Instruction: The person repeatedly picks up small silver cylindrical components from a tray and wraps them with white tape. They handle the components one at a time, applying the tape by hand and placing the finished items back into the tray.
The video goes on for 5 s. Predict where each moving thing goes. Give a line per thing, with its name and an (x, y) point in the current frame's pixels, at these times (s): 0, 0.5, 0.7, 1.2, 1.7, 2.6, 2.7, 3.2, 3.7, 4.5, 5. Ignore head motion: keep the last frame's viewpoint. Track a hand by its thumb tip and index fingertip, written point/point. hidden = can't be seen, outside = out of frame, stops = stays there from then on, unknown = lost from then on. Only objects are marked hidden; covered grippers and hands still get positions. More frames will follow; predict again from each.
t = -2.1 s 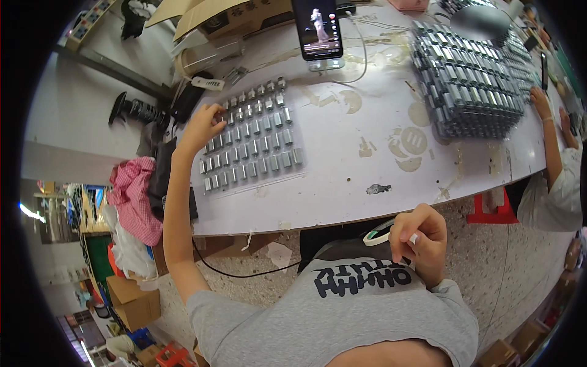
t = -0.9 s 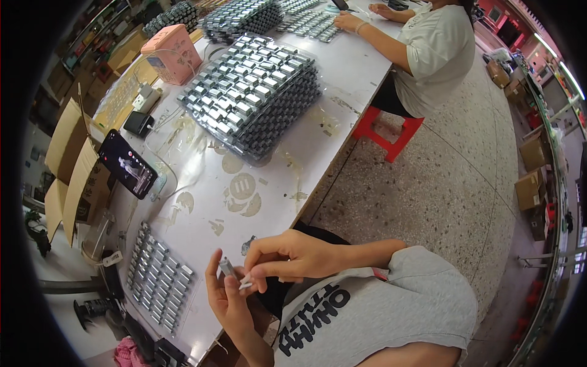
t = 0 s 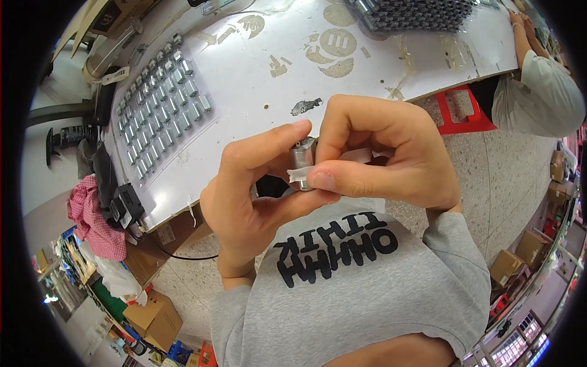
small silver cylindrical motor: (303, 163) (306, 163) (311, 149) (301, 153) (294, 143) (286, 141) (284, 143) (293, 129) (284, 136) (281, 148) (292, 142)
roll of white tape: hidden hidden hidden hidden hidden (365, 124) (357, 121) (370, 127) (383, 134) (379, 124) (373, 122)
left hand: (339, 193)/(295, 124) (340, 185)/(294, 123) (332, 178)/(306, 126) (326, 179)/(279, 115) (319, 164)/(270, 108) (282, 172)/(274, 110) (271, 174)/(275, 107) (316, 150)/(285, 87) (304, 149)/(285, 106) (318, 160)/(263, 114) (305, 179)/(256, 94)
right hand: (319, 185)/(336, 171) (317, 179)/(339, 168) (309, 173)/(334, 159) (325, 156)/(335, 161) (331, 155)/(341, 153) (315, 142)/(328, 139) (309, 143)/(322, 137) (302, 141)/(305, 128) (324, 149)/(327, 139) (328, 142)/(341, 142) (303, 152)/(315, 141)

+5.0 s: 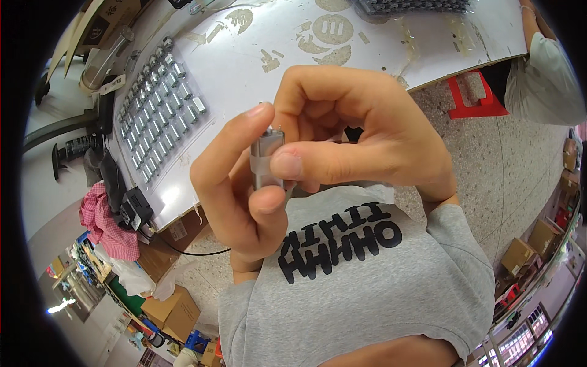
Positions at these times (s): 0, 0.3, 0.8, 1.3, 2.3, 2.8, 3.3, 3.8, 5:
small silver cylindrical motor: (267, 160) (291, 137) (287, 150) (270, 153) (275, 137) (231, 137) (138, 188) (217, 140) (61, 195)
roll of white tape: (372, 127) (371, 126) (371, 123) (395, 140) (368, 119) (336, 112) (458, 62) (531, 104) (463, 87)
left hand: (273, 209)/(231, 105) (306, 163)/(268, 87) (314, 160)/(291, 119) (291, 170)/(265, 122) (280, 160)/(246, 103) (218, 157)/(225, 96) (136, 198)/(134, 160) (196, 150)/(213, 110) (69, 216)/(66, 164)
right hand: (279, 170)/(295, 153) (276, 155)/(280, 123) (307, 161)/(312, 145) (319, 162)/(330, 159) (294, 160)/(303, 130) (333, 130)/(315, 108) (473, 70)/(470, 68) (556, 109)/(558, 116) (436, 92)/(483, 64)

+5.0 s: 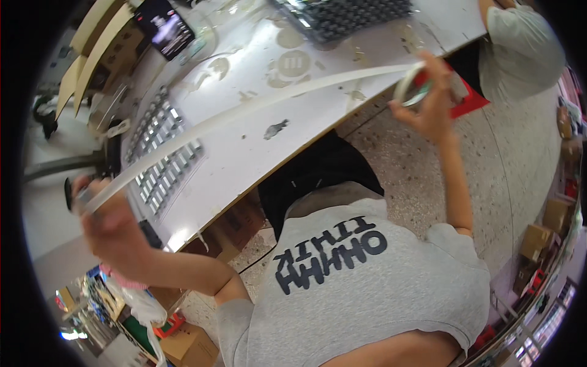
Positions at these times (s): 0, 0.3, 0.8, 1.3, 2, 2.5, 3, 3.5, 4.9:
small silver cylindrical motor: (85, 199) (212, 134) (209, 159) (205, 160) (224, 143) (224, 143) (220, 168) (217, 178) (239, 158)
roll of white tape: (414, 84) (417, 39) (384, 36) (384, 36) (384, 36) (384, 36) (374, 53) hidden hidden
left hand: (90, 215)/(90, 177) (227, 146)/(204, 115) (233, 172)/(188, 138) (200, 184)/(190, 134) (220, 156)/(219, 106) (225, 160)/(216, 117) (247, 191)/(195, 136) (209, 227)/(201, 154) (273, 170)/(221, 135)
right hand: (396, 97)/(428, 57) (416, 49)/(418, 17) (253, 143)/(241, 121) (243, 147)/(249, 136) (238, 136)/(251, 128) (261, 149)/(262, 143) (271, 202)/(265, 190) (262, 187)/(270, 171) (279, 151)/(284, 149)

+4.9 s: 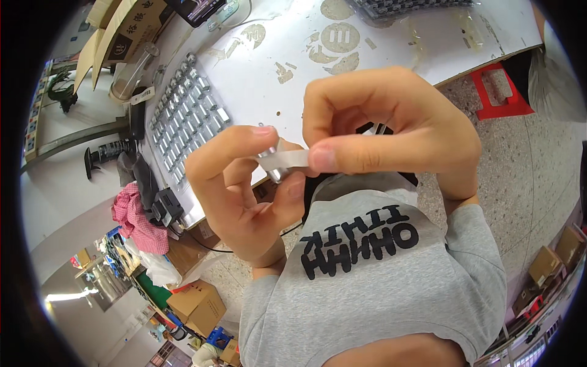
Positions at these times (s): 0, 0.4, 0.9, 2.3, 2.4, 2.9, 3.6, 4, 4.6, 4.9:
small silver cylindrical motor: (271, 161) (289, 162) (270, 194) (293, 169) (295, 168) (290, 169) (287, 146) (288, 139) (313, 136) (160, 142)
left hand: (311, 176)/(249, 134) (325, 168)/(268, 125) (322, 193)/(229, 172) (330, 174)/(286, 136) (330, 174)/(286, 135) (321, 179)/(267, 141) (294, 175)/(258, 102) (287, 147)/(284, 120) (295, 131)/(314, 139) (165, 139)/(162, 133)
right hand: (322, 159)/(327, 154) (316, 182)/(327, 170) (305, 225)/(305, 214) (330, 181)/(347, 170) (329, 178)/(347, 168) (317, 170)/(336, 160) (308, 151)/(315, 144) (319, 150)/(319, 142) (322, 212)/(318, 209) (371, 202)/(368, 201)

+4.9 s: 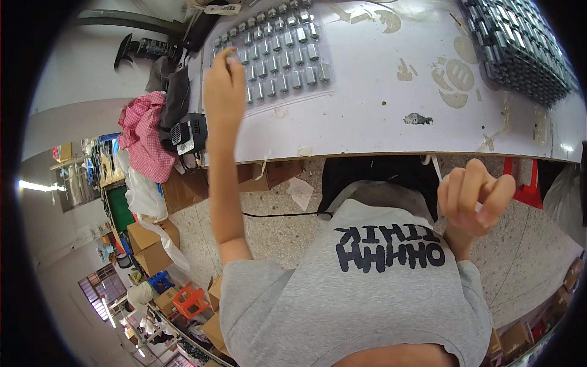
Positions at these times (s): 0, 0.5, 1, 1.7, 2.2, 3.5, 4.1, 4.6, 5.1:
small silver cylindrical motor: (230, 61) (233, 40) hidden hidden hidden hidden hidden hidden hidden
small silver cylindrical motor: hidden hidden hidden hidden hidden (228, 25) (460, 119) (423, 160) (438, 163)
left hand: (241, 60)/(236, 53) (235, 45)/(232, 38) (232, 44)/(231, 36) (253, 37)/(248, 29) (251, 43)/(246, 37) (228, 36)/(226, 29) (454, 147)/(463, 85) (431, 194)/(430, 121) (439, 190)/(442, 131)
right hand: (484, 223)/(476, 222) (492, 228)/(481, 216) (498, 208)/(492, 204) (467, 206)/(459, 189) (514, 192)/(506, 193) (532, 190)/(536, 178) (491, 167)/(484, 164) (437, 187)/(453, 187) (439, 179)/(460, 182)

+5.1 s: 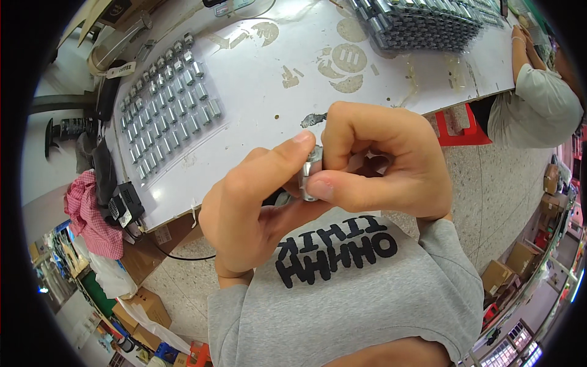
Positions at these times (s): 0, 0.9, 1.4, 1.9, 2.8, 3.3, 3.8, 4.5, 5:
small silver cylindrical motor: (312, 172) (317, 163) (372, 149) (424, 157) (372, 105) (335, 212) (320, 193) (301, 165) (303, 128)
left hand: (335, 192)/(297, 142) (343, 187)/(292, 134) (373, 164)/(372, 127) (364, 124)/(357, 96) (294, 91)/(308, 46) (332, 224)/(333, 186) (331, 215)/(318, 166) (311, 219)/(291, 135) (292, 137)/(287, 99)
right hand: (315, 190)/(344, 180) (332, 159)/(340, 157) (370, 154)/(365, 143) (426, 162)/(415, 146) (383, 109)/(364, 96) (338, 215)/(336, 196) (333, 190)/(337, 186) (325, 162)/(336, 164) (308, 139)/(316, 124)

